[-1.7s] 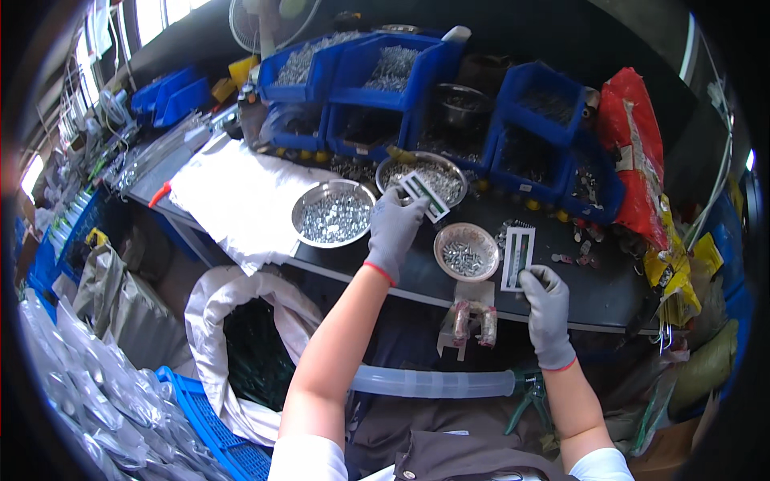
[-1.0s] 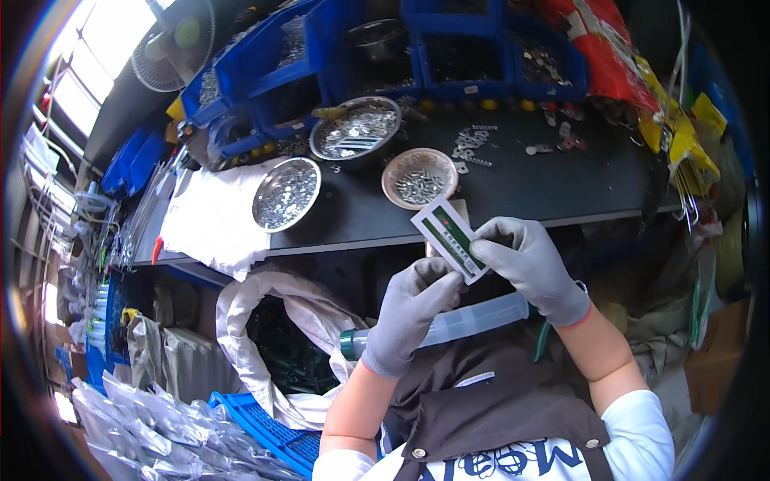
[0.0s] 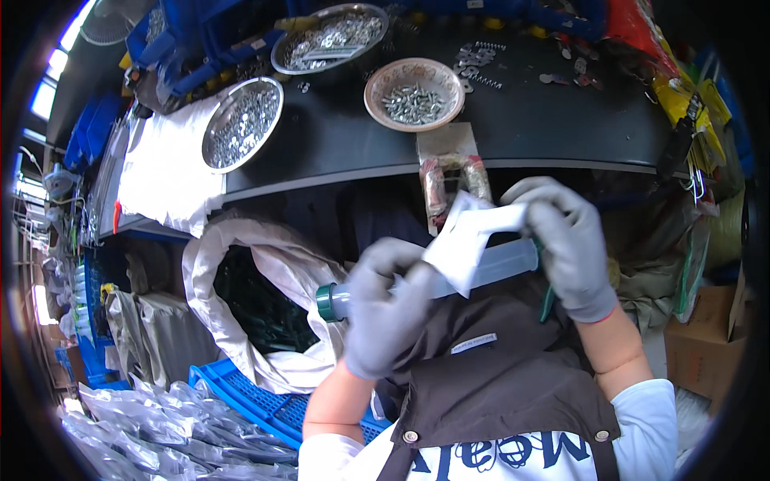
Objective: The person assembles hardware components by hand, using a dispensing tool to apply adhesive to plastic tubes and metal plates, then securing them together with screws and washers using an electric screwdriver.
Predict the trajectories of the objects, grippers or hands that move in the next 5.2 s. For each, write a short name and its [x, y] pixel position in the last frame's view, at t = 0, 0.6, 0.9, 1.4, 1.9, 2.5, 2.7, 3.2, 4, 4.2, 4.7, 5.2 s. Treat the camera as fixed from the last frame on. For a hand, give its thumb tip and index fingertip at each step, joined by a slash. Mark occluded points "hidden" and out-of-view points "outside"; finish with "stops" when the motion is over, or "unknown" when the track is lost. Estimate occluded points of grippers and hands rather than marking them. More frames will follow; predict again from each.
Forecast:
green label sticker: [496, 219] [446, 277] [443, 281] [445, 280] [432, 278] hidden hidden hidden hidden hidden hidden hidden
caulking gun with translucent barrel: [479, 268] [479, 268] [479, 268] [479, 268] [442, 279] [524, 174] [387, 62] [441, 187] [301, 221] [301, 222] [270, 153] [273, 120]
clear plastic bag: [168, 162] [168, 162] [168, 162] [168, 162] [168, 162] [168, 162] [168, 162] [168, 162] [163, 165] [163, 169] [145, 180] [123, 95]
left hand: [419, 267]/[421, 262] [388, 312]/[377, 283] [428, 316]/[429, 289] [426, 314]/[428, 285] [477, 284]/[480, 244] [538, 243]/[494, 184] [462, 133]/[373, 69] [225, 227]/[208, 209] [201, 191]/[209, 188] [177, 185]/[185, 180] [143, 183]/[139, 178] [199, 145]/[193, 128]
right hand: [531, 212]/[513, 214] [482, 316]/[463, 278] [480, 315]/[460, 279] [481, 312]/[463, 281] [533, 269]/[518, 240] [594, 212]/[619, 163] [456, 263]/[488, 151] [542, 294]/[493, 253] [371, 282]/[371, 264] [360, 258]/[357, 263] [349, 116]/[319, 188] [354, 198]/[326, 186]

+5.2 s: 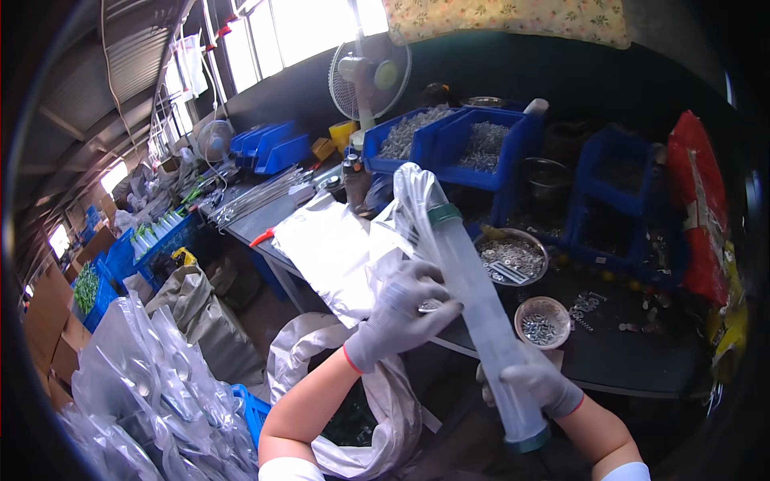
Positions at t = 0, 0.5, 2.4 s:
caulking gun with translucent barrel: [481, 307] [492, 327] hidden
clear plastic bag: [407, 216] [412, 247] hidden
left hand: [443, 294]/[445, 282] [410, 197]/[408, 187] unknown
right hand: [508, 369]/[485, 355] [517, 429]/[513, 374] unknown

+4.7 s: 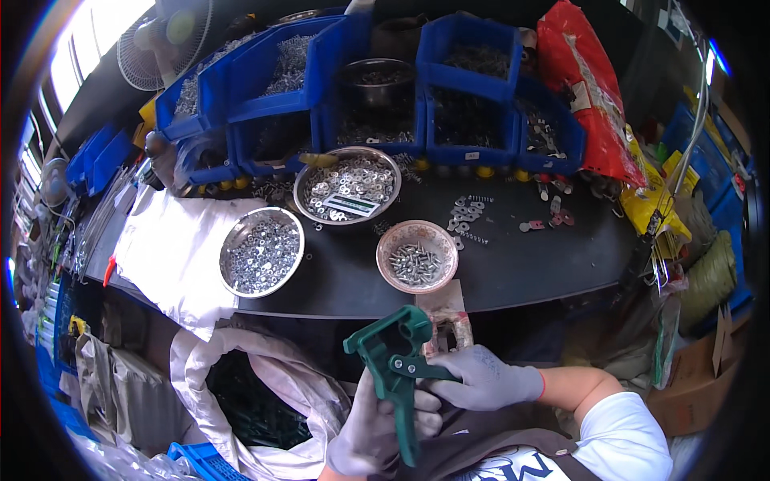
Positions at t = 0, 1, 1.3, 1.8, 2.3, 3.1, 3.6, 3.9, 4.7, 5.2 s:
green caulking gun handle: [395, 361] [363, 348] [370, 353] [378, 254] [456, 252] [488, 223] [500, 224] [505, 226] [493, 210] [413, 237]
short metal spring: hidden hidden hidden [415, 275] [477, 277] [491, 254] [502, 255] [512, 246] hidden hidden
metal release plate: hidden hidden hidden hidden [586, 206] [553, 214] [557, 216] [570, 210] [532, 198] [429, 246]
left hand: [377, 454]/[394, 359] [373, 380]/[377, 352] [388, 387]/[368, 334] [399, 293]/[375, 257] [463, 282]/[458, 251] [496, 252]/[487, 232] [503, 252]/[496, 233] [510, 250]/[500, 233] [503, 216]/[500, 195] [434, 273]/[413, 226]
right hand: [428, 387]/[422, 379] [387, 229]/[379, 218] [383, 222]/[380, 209] [430, 267]/[421, 257] [496, 277]/[487, 269] [566, 232]/[555, 215] [561, 227]/[551, 212] [572, 235]/[568, 218] [532, 240]/[534, 206] [481, 215]/[473, 209]

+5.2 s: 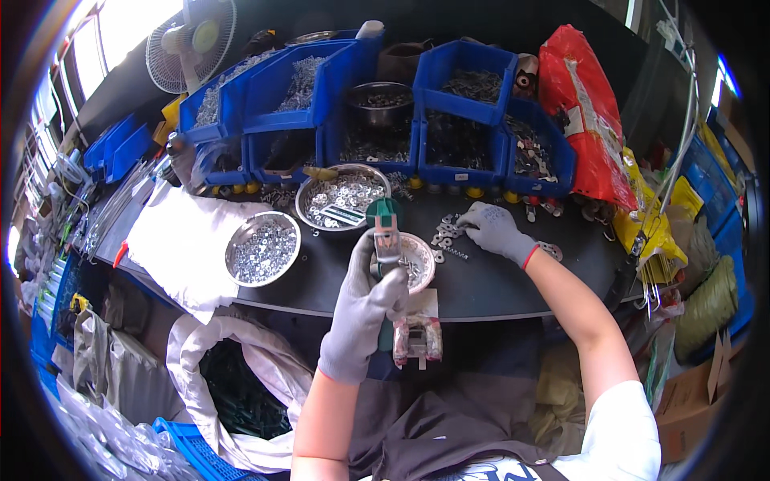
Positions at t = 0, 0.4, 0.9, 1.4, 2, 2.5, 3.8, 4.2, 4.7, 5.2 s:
green caulking gun handle: [385, 240] [383, 242] [427, 260] [458, 281] [506, 288] [464, 268] [413, 299] [409, 388] [406, 366] [406, 366]
metal release plate: [386, 244] [382, 244] [458, 275] [517, 312] [548, 311] [482, 278] [443, 366] hidden hidden hidden
small metal push plate: [458, 220] [447, 215] [451, 253] hidden hidden hidden hidden hidden hidden hidden
hooked metal rod: hidden hidden hidden [657, 290] [630, 376] [547, 328] [474, 337] hidden hidden hidden
left hand: [400, 273]/[388, 232] [397, 279]/[383, 237] [430, 311]/[427, 265] [467, 333]/[454, 278] [510, 334]/[503, 284] [478, 298]/[466, 262] [451, 373]/[424, 301] [418, 430]/[439, 407] [364, 365]/[373, 358] [475, 232]/[471, 223]
right hand: [468, 231]/[461, 225] [452, 221]/[443, 215] [452, 257]/[450, 254] [648, 291]/[660, 287] [640, 381]/[629, 376] [586, 367]/[581, 348] [496, 354]/[475, 324] [437, 361]/[441, 360] [468, 359]/[465, 349] [557, 403]/[557, 402]

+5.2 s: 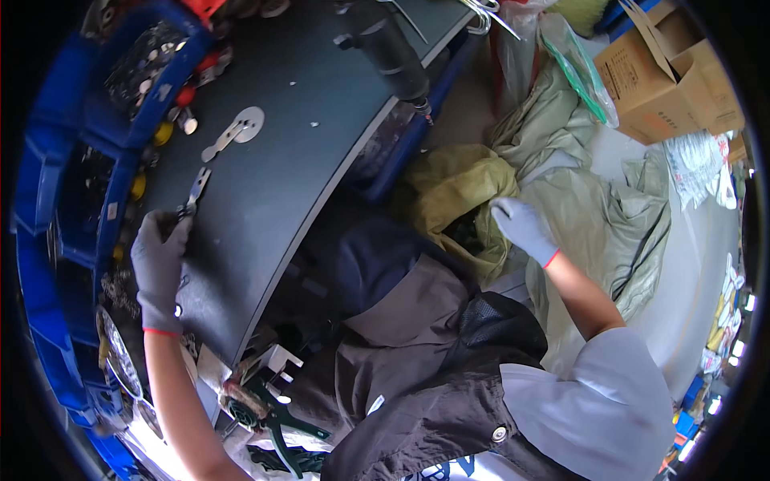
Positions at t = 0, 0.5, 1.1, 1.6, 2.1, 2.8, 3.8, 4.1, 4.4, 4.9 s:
long metal spring: [180, 216] [140, 392] [243, 428] hidden hidden hidden hidden hidden hidden hidden
round metal disc: [249, 124] [249, 124] [249, 124] [249, 124] [283, 198] [241, 427] [235, 434] stops
black power screwdriver: [387, 51] [387, 51] [387, 51] [387, 51] [387, 51] [387, 51] [355, 226] outside outside [233, 449]
small metal nut: hidden hidden hidden hidden hidden hidden hidden [231, 449] [246, 452] [254, 466]
left hand: [178, 222]/[170, 216] [149, 397]/[132, 376] [254, 427]/[236, 418] [292, 417]/[215, 403] [281, 413]/[231, 400] [283, 414]/[227, 392] [193, 402]/[184, 393] [227, 458]/[219, 446] [240, 459]/[235, 448] [267, 470]/[246, 477]
right hand: [491, 209]/[490, 205] [464, 229]/[463, 221] [483, 211]/[484, 204] [282, 398]/[280, 401] [333, 234]/[282, 182] [279, 433]/[255, 424] [251, 340]/[197, 143] unknown

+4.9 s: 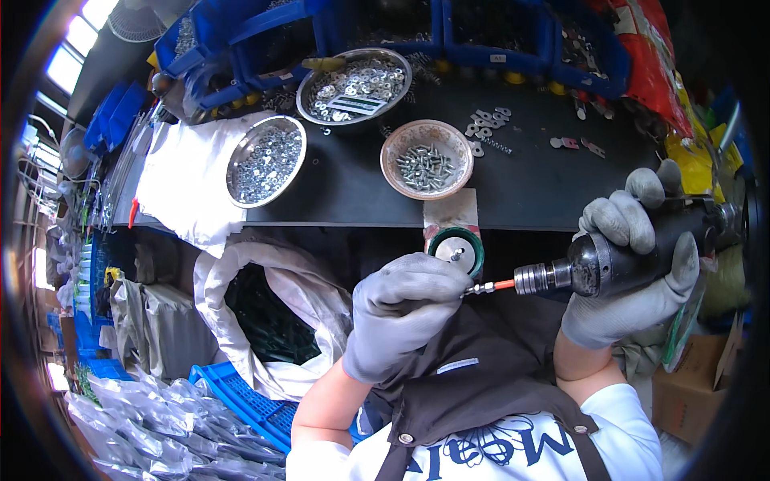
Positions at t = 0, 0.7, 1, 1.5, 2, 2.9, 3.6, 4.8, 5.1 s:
black power screwdriver: [632, 255] [603, 225] [580, 208] [511, 194] [644, 222] [672, 297] [644, 280] [636, 251] [635, 246]
small metal nut: [469, 291] [464, 260] [466, 259] [464, 258] [461, 257] hidden hidden hidden hidden
small metal nut: hidden hidden hidden hidden hidden [482, 267] [477, 304] hidden hidden
left hand: [449, 308]/[460, 291] [462, 314]/[473, 270] [466, 321]/[474, 275] [462, 317]/[467, 274] [443, 227]/[441, 214] [468, 269]/[475, 251] [466, 326]/[467, 305] [261, 95]/[254, 81] [420, 148]/[420, 137]
right hand: [689, 245]/[658, 148] [629, 216]/[603, 134] [582, 207]/[568, 127] [473, 212]/[442, 182] [644, 217]/[608, 99] [728, 317]/[722, 172] [706, 277]/[684, 169] [661, 244]/[650, 177] [662, 238]/[653, 176]

